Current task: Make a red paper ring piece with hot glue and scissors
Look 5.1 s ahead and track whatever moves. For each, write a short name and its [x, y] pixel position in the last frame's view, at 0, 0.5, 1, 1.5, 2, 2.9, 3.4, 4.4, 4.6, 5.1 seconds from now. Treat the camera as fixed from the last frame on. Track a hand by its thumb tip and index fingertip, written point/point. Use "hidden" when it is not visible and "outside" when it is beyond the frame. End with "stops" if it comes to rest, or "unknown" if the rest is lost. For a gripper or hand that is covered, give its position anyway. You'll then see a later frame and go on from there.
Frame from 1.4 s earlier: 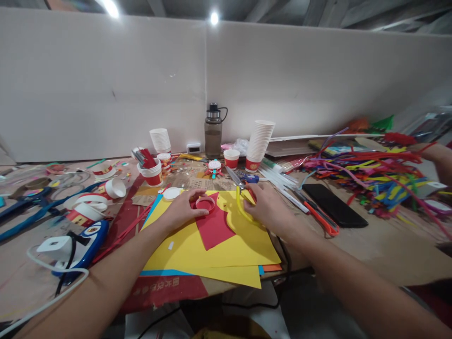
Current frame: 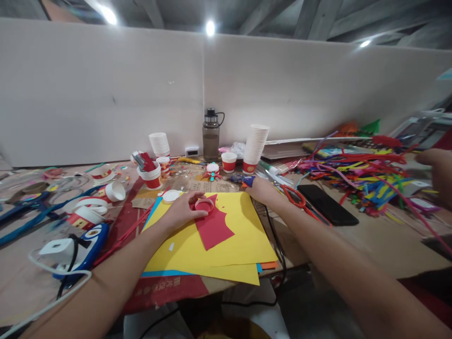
blue hot glue gun: [246, 180] [249, 166] [236, 174] [226, 185] [216, 194] [214, 196] stops
right hand: [249, 189]/[251, 186] [249, 178]/[250, 173] [243, 194]/[236, 183] [232, 198]/[225, 186] [225, 204]/[225, 201] [222, 205]/[220, 202] [224, 204]/[218, 199] [225, 205]/[219, 197] [227, 207]/[219, 198] [220, 206]/[217, 200]

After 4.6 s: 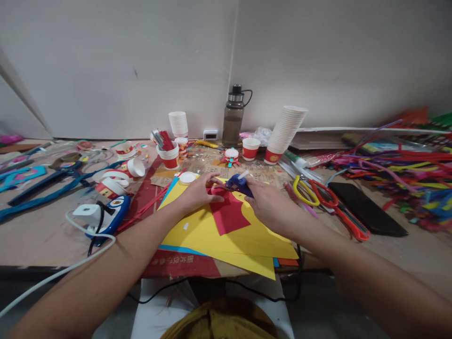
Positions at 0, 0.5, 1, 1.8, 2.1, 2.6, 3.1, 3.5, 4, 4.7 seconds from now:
right hand: [247, 196]/[239, 186] [239, 194]/[236, 187] [238, 195]/[235, 189] [242, 195]/[240, 188] [239, 195]/[236, 187] [246, 196]/[242, 188] [237, 195]/[235, 187] [245, 195]/[242, 190] [236, 199]/[234, 191] [244, 195]/[242, 189]

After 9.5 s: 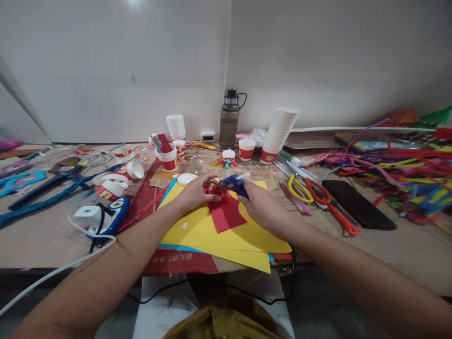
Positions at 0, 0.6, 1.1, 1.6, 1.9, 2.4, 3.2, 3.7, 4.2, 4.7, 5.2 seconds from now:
blue hot glue gun: [234, 185] [236, 181] [243, 179] [245, 172] [245, 173] [244, 174] [243, 174] [236, 181] stops
right hand: [240, 195]/[235, 187] [240, 191]/[239, 187] [245, 191]/[241, 183] [247, 186]/[244, 181] [246, 186]/[243, 180] [245, 186]/[244, 183] [245, 186]/[241, 179] [239, 192]/[234, 181] [236, 192]/[234, 183] [240, 194]/[235, 184] [236, 193]/[233, 186]

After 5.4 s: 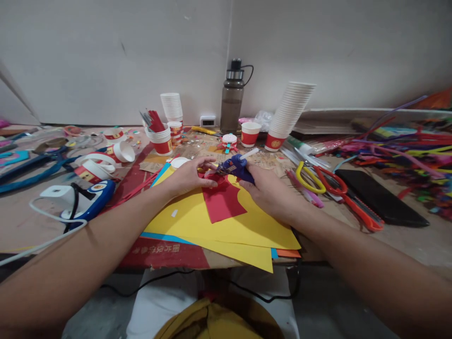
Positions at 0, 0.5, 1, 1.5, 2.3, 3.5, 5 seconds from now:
blue hot glue gun: [237, 167] [230, 169] [230, 169] [236, 168] [251, 157] [264, 143] [263, 148]
red paper cup ring: [212, 177] [212, 177] [211, 177] [212, 178] [214, 177] [212, 160] [222, 169]
red paper piece: [222, 201] [222, 201] [222, 201] [222, 201] [222, 201] [226, 180] [240, 178]
left hand: [218, 185]/[217, 160] [219, 185]/[219, 161] [219, 186]/[219, 161] [218, 186]/[218, 160] [217, 175]/[216, 160] [201, 160]/[197, 157] [214, 162]/[220, 165]
right hand: [240, 179]/[236, 170] [234, 182]/[230, 173] [233, 182]/[230, 172] [240, 179]/[235, 170] [248, 172]/[246, 160] [258, 160]/[260, 158] [257, 159]/[255, 158]

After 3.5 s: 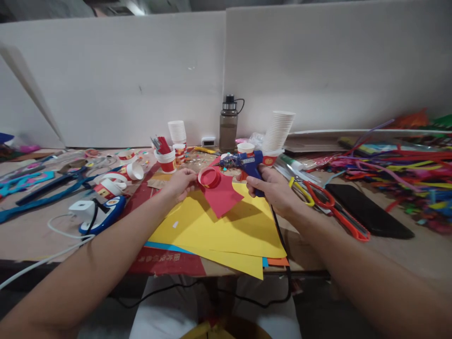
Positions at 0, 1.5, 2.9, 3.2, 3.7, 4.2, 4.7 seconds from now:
blue hot glue gun: [251, 164] [251, 167] [255, 165] [255, 166] [245, 178] [237, 182] [236, 183]
red paper cup ring: [210, 177] [218, 185] [218, 193] stops
red paper piece: [221, 195] [232, 193] stops
left hand: [201, 177]/[197, 175] [211, 179]/[216, 181] [221, 200]/[218, 174] stops
right hand: [246, 177]/[249, 176] [246, 177]/[246, 175] [251, 178]/[249, 167] [251, 179]/[248, 170] [245, 190]/[241, 180] [239, 193]/[236, 186] [241, 193]/[238, 186]

